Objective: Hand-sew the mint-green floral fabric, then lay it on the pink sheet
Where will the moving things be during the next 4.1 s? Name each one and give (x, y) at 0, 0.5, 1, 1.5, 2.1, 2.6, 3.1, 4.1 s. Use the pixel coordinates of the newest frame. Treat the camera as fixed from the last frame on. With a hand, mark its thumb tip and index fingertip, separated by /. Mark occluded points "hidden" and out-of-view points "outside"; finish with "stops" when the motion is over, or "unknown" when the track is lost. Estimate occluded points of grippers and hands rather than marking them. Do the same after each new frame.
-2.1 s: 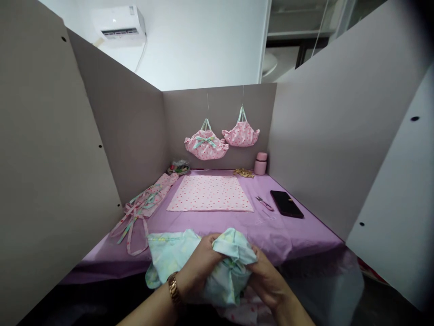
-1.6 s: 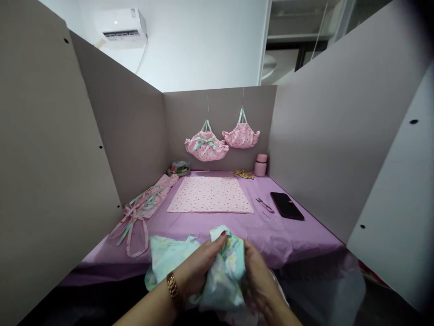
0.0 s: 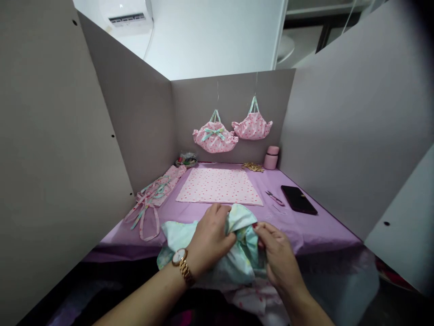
mint-green floral fabric: (234, 251) (232, 239) (239, 237) (235, 227) (241, 239) (239, 232) (238, 227) (242, 239)
left hand: (231, 236)/(237, 221) (226, 222)/(231, 218) (240, 237)/(238, 224) (249, 246)/(237, 238) (226, 217)/(231, 219) (237, 255)/(243, 233) (233, 247)/(243, 236) (231, 237)/(234, 239)
right hand: (253, 226)/(258, 240) (255, 232)/(253, 227) (248, 232)/(245, 235) (252, 235)/(250, 235) (264, 235)/(266, 230) (255, 236)/(252, 231) (246, 244)/(248, 226) (245, 248)/(245, 254)

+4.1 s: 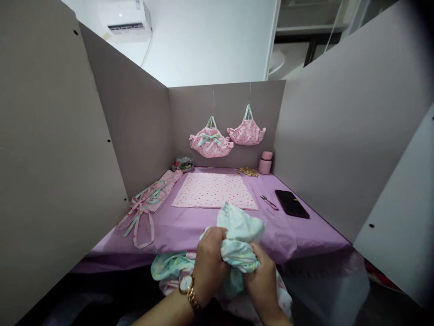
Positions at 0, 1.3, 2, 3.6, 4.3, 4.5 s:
mint-green floral fabric: (237, 243) (244, 246) (240, 252) (237, 263) (241, 254) (242, 245)
left hand: (227, 241)/(229, 243) (240, 251)/(247, 245) (236, 253)/(238, 260) (242, 251)/(242, 233) (227, 243)/(231, 230) (217, 239)/(223, 232)
right hand: (240, 252)/(240, 258) (248, 249)/(255, 240) (245, 253)/(248, 243) (239, 242)/(240, 235) (260, 229)/(258, 240) unknown

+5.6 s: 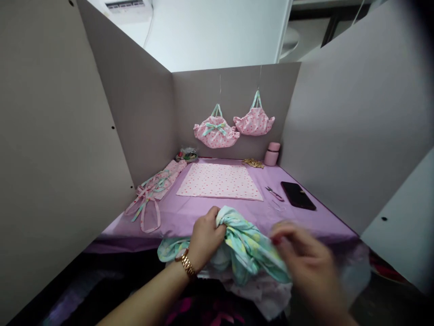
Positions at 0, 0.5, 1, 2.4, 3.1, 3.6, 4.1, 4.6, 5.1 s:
mint-green floral fabric: (244, 244) (241, 246) (250, 256) hidden (251, 267) (240, 273) (249, 270) (257, 270) (257, 275)
left hand: (218, 226)/(225, 221) (233, 239)/(230, 227) (217, 223)/(222, 215) unknown
right hand: (271, 238)/(273, 237) (248, 238)/(244, 243) (274, 239)/(275, 244) (265, 259)/(260, 251) (276, 225)/(274, 222) (244, 243)/(248, 224) (272, 231)/(276, 222) (268, 229)/(269, 230) (265, 229)/(264, 230)

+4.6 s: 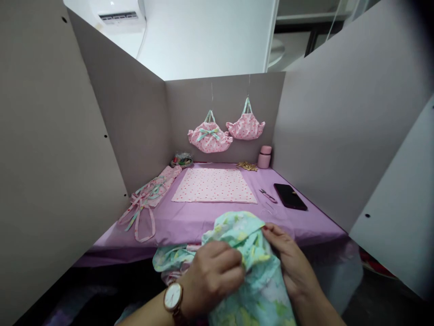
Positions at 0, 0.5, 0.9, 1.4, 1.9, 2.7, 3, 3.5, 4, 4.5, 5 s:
mint-green floral fabric: (251, 272) (251, 276) (238, 271) (251, 275) (239, 278) (239, 281) (235, 283) (234, 284) (232, 287) (228, 290) (241, 290)
left hand: (241, 273)/(242, 285) (242, 255)/(240, 248) (213, 217)/(214, 225) (245, 252)/(243, 249) (237, 248)/(226, 240) (232, 245)/(227, 261) (228, 239)/(229, 246) (234, 243)/(233, 244) (231, 240)/(231, 247) (228, 238)/(226, 242) (243, 275)/(235, 262)
right hand: (261, 230)/(261, 231) (257, 230)/(257, 231) (256, 249)/(265, 264) (262, 241)/(263, 239) (253, 247)/(259, 233) (259, 236)/(263, 239) (250, 243)/(247, 248) (246, 245)/(242, 249) (234, 253)/(229, 251) (235, 257)/(237, 263) (257, 237)/(261, 228)

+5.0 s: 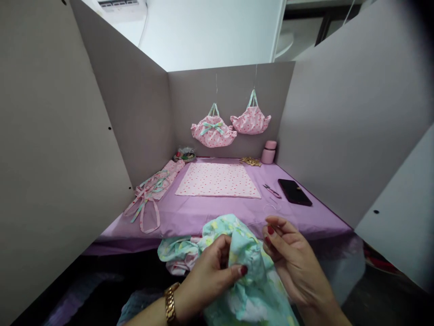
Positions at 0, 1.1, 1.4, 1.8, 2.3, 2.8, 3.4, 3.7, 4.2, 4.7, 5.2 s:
mint-green floral fabric: (248, 279) (243, 278) (243, 281) (243, 283) (240, 284) (239, 285) (238, 286) (237, 287) (241, 287) stops
left hand: (250, 264)/(241, 252) (248, 246)/(245, 250) (245, 247)/(243, 243) (246, 249)/(245, 255) (242, 248)/(243, 260) (247, 251)/(238, 258) (241, 252)/(226, 251) (244, 253)/(232, 251) (239, 254)/(240, 255) (239, 252)/(236, 256) (237, 250)/(242, 250)
right hand: (264, 229)/(268, 220) (254, 246)/(253, 251) (250, 247)/(246, 249) (246, 248)/(242, 246) (246, 250)/(242, 247) (249, 249)/(247, 257) (246, 251)/(244, 260) (248, 253)/(246, 257) (248, 252)/(242, 255) (250, 256)/(243, 250) (246, 257)/(236, 249)

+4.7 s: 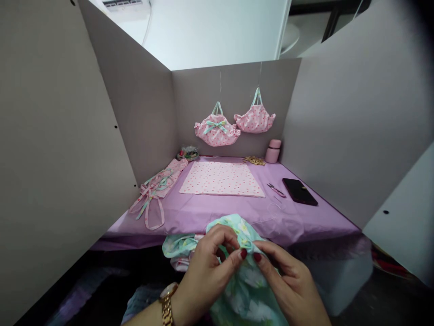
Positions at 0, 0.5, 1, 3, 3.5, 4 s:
mint-green floral fabric: (245, 283) (245, 283) (240, 275) (233, 188) (225, 174) (218, 174)
left hand: (243, 249)/(240, 253) (241, 247)/(246, 247) (235, 228)/(235, 234) (233, 184)/(235, 186) (222, 161)/(221, 167) (188, 134)/(187, 134)
right hand: (254, 253)/(246, 247) (250, 254)/(239, 246) (251, 242)/(242, 242) unknown

